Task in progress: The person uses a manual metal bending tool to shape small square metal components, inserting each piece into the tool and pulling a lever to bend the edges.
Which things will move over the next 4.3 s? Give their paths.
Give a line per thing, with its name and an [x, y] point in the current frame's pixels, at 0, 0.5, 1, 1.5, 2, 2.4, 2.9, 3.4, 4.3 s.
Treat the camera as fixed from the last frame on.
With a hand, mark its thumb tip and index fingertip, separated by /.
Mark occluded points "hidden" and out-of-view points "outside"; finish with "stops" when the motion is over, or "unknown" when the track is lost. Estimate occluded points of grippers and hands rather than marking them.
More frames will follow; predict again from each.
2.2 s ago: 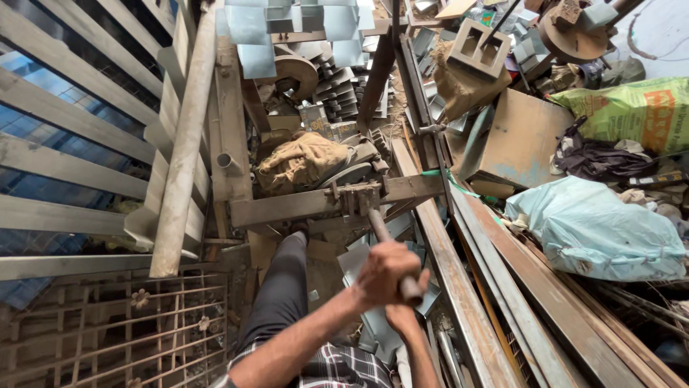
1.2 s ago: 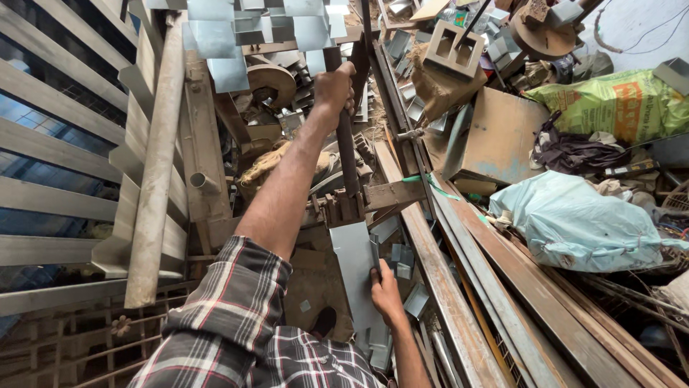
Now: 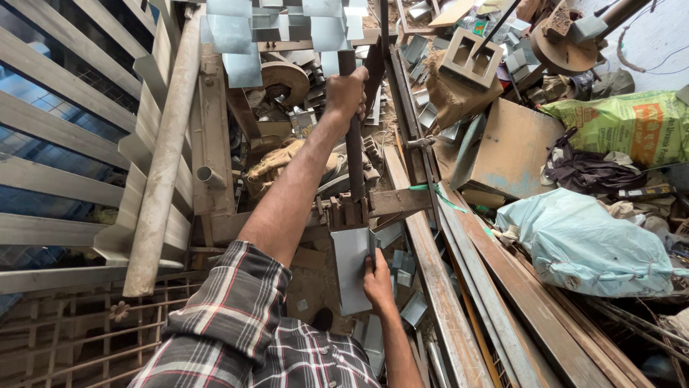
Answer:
dark steel pipe lever of the bending tool: [352, 129] [356, 143] [359, 186] [356, 182] [370, 285] [370, 302] [371, 279] [352, 171] [352, 124]
galvanized sheet-metal box piece: [354, 269] [352, 269] [343, 255] [335, 321] [335, 321] [335, 321] [350, 259] [354, 272] [369, 257]
left hand: [364, 77]/[364, 89] [371, 88]/[368, 106] [385, 161]/[371, 179] [394, 182]/[376, 156] [390, 271]/[389, 264] [406, 305]/[395, 304] [407, 290]/[393, 287] [377, 142]/[374, 156] [363, 77]/[365, 91]
right hand: [368, 256]/[366, 250] [369, 256]/[367, 256] [364, 257]/[367, 248] [379, 108]/[344, 109] [359, 309]/[353, 305] [369, 308]/[366, 310] [412, 260]/[398, 258] [375, 274]/[366, 260] [335, 261]/[345, 253]

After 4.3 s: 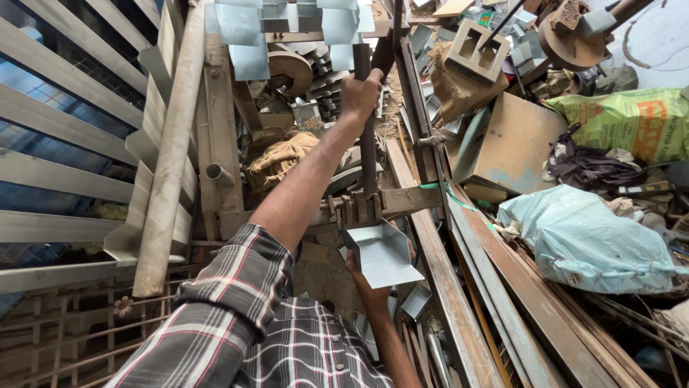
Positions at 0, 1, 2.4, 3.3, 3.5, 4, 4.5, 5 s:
dark steel pipe lever of the bending tool: [366, 124] [371, 147] [362, 147] [369, 151] [369, 148] [368, 141] stops
galvanized sheet-metal box piece: [381, 255] [402, 297] [518, 386] [406, 350] [395, 311] [372, 286] [365, 275] [361, 270]
left hand: [379, 76]/[380, 91] [389, 92]/[389, 111] [383, 105]/[380, 106] [395, 108]/[391, 124] [394, 104]/[391, 118] [387, 95]/[385, 111] stops
right hand: [349, 260]/[358, 252] [405, 311]/[417, 294] outside [465, 340]/[425, 299] [419, 316]/[402, 279] [392, 297]/[392, 270] [380, 283]/[383, 257] [375, 273]/[378, 246]

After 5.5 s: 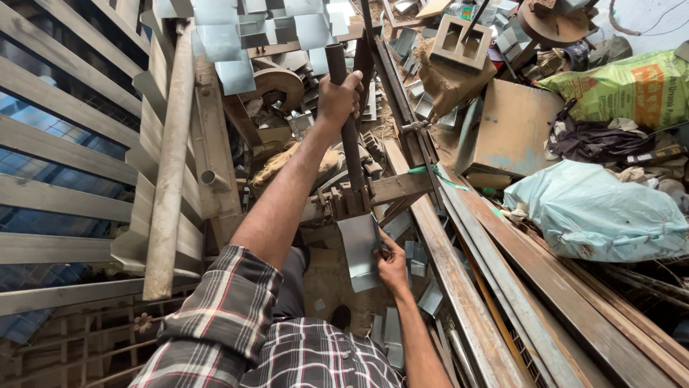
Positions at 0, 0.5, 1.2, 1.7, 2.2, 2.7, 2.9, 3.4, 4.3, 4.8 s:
dark steel pipe lever of the bending tool: [346, 121] [346, 121] [345, 121] [349, 129] [356, 160] [358, 169] [354, 173] [363, 206] [339, 209] [343, 217]
left hand: [359, 75]/[358, 90] [358, 75]/[359, 90] [358, 74]/[359, 89] [362, 86]/[361, 99] [380, 139]/[373, 149] [388, 155]/[386, 143] [378, 159]/[380, 158] [379, 194]/[377, 196] [338, 248]/[337, 251] [343, 245]/[340, 248]
right hand: [374, 254]/[375, 227] [372, 252]/[374, 227] [372, 253]/[373, 227] [372, 251]/[372, 226] [372, 245]/[374, 234] [407, 112]/[380, 94] [365, 110]/[333, 143] [377, 180]/[344, 199] [357, 158]/[339, 186] [364, 179]/[354, 201]

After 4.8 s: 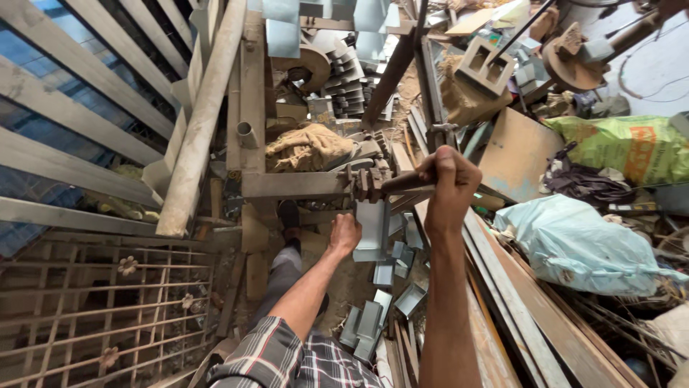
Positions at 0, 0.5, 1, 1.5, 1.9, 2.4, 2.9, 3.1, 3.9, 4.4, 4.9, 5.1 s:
dark steel pipe lever of the bending tool: [417, 179] [421, 192] [424, 204] [412, 149] [436, 181] [478, 271] [466, 277] [478, 268] [461, 182] [438, 97] stops
galvanized sheet-metal box piece: [370, 230] [378, 226] [378, 231] [372, 224] [376, 227] [390, 239] [390, 239] [390, 239] [382, 238] [398, 204] stops
left hand: [359, 222]/[355, 225] [364, 220]/[361, 219] [367, 223]/[361, 220] [361, 220]/[353, 218] [362, 222]/[348, 206] [396, 243]/[390, 201] [431, 250]/[421, 240] [429, 251]/[424, 242] [439, 199]/[420, 205] [424, 89]/[424, 101] [423, 87]/[421, 99] [421, 85]/[418, 99]
right hand: [451, 147]/[427, 168] [455, 143]/[436, 166] [452, 179]/[431, 194] [434, 97]/[415, 120] [437, 176]/[421, 193] [433, 224]/[416, 237] [436, 266]/[420, 278] [443, 272]/[422, 277] [404, 247]/[397, 242] [375, 233]/[420, 201] [369, 201]/[404, 197] [369, 199]/[406, 198]

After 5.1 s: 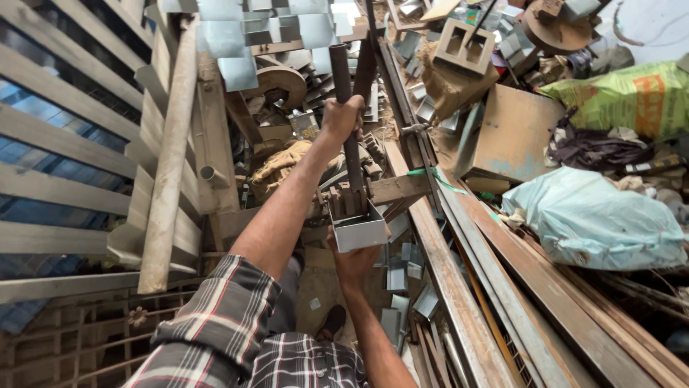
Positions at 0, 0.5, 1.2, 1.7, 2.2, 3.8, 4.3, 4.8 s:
dark steel pipe lever of the bending tool: [347, 122] [346, 121] [355, 129] [370, 141] [366, 158] [349, 257] stops
galvanized sheet-metal box piece: [358, 230] [361, 229] [388, 294] [381, 344] [439, 309] hidden hidden hidden
left hand: [361, 101]/[361, 115] [359, 103]/[361, 114] [370, 112]/[368, 123] [379, 129]/[374, 140] [378, 154]/[376, 161] [289, 269]/[286, 249] [296, 255]/[299, 241] [289, 195]/[292, 188]
right hand: [329, 227]/[367, 219] [335, 230]/[373, 216] [389, 302]/[401, 291] [402, 321]/[375, 320] [438, 318]/[428, 313] outside/[289, 369] outside outside/[304, 370]

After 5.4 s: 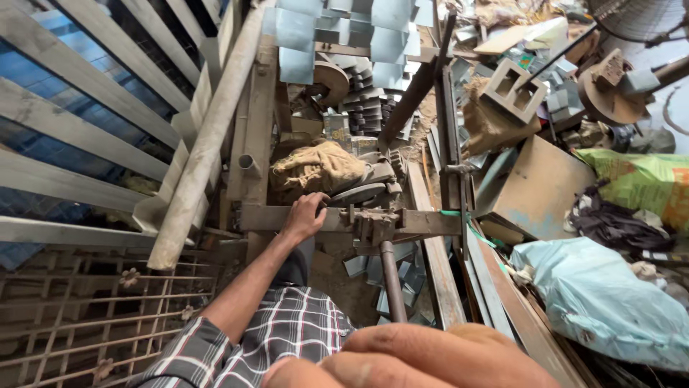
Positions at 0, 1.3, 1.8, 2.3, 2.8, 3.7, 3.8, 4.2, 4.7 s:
dark steel pipe lever of the bending tool: [393, 286] [393, 286] [393, 286] [393, 286] [393, 286] [393, 286] [393, 286] [393, 286] [439, 271]
galvanized sheet-metal channel with flat end tabs: hidden hidden outside outside outside [436, 272] [465, 297] [513, 369] [433, 372]
left hand: [324, 209]/[325, 200] [334, 221]/[341, 206] [331, 223]/[336, 205] [333, 211]/[340, 200] [335, 196]/[338, 187] [422, 273]/[404, 227] [445, 299]/[429, 248] outside/[464, 322] [462, 270]/[442, 265]

